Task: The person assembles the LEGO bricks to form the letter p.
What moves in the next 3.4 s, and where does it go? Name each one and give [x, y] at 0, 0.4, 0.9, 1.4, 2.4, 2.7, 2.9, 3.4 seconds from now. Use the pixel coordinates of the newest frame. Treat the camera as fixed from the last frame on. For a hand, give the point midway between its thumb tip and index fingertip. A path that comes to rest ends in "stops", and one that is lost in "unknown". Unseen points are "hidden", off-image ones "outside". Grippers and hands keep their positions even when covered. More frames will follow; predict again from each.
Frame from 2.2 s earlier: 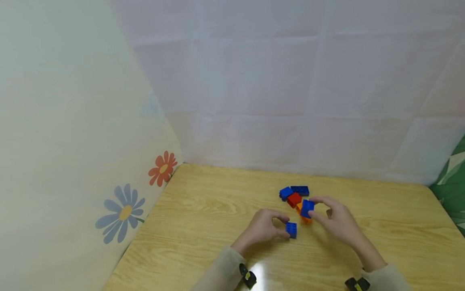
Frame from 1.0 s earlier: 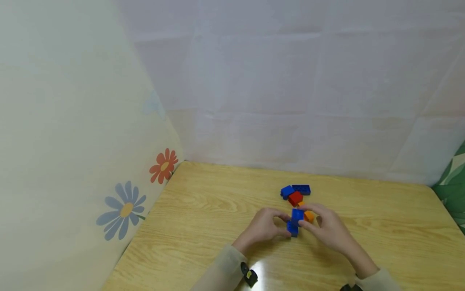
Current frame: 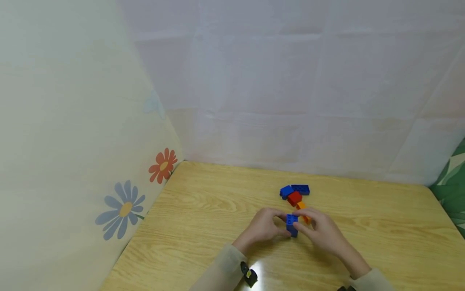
right hand: [276, 217] [276, 217] [276, 218] [278, 218] [278, 217] [279, 215] [282, 212] [292, 207]

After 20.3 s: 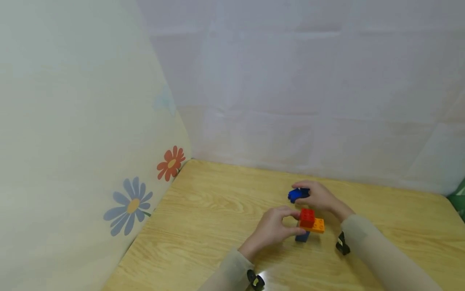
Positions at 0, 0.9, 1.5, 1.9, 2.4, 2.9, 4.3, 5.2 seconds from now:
small blue square brick: [294, 195] [295, 195] [297, 192] [299, 191] [304, 190] [310, 192] [325, 208] [327, 219]
right hand: [278, 193] [276, 195] [278, 191] [280, 189] [287, 188] [294, 189] [308, 204] [312, 214]

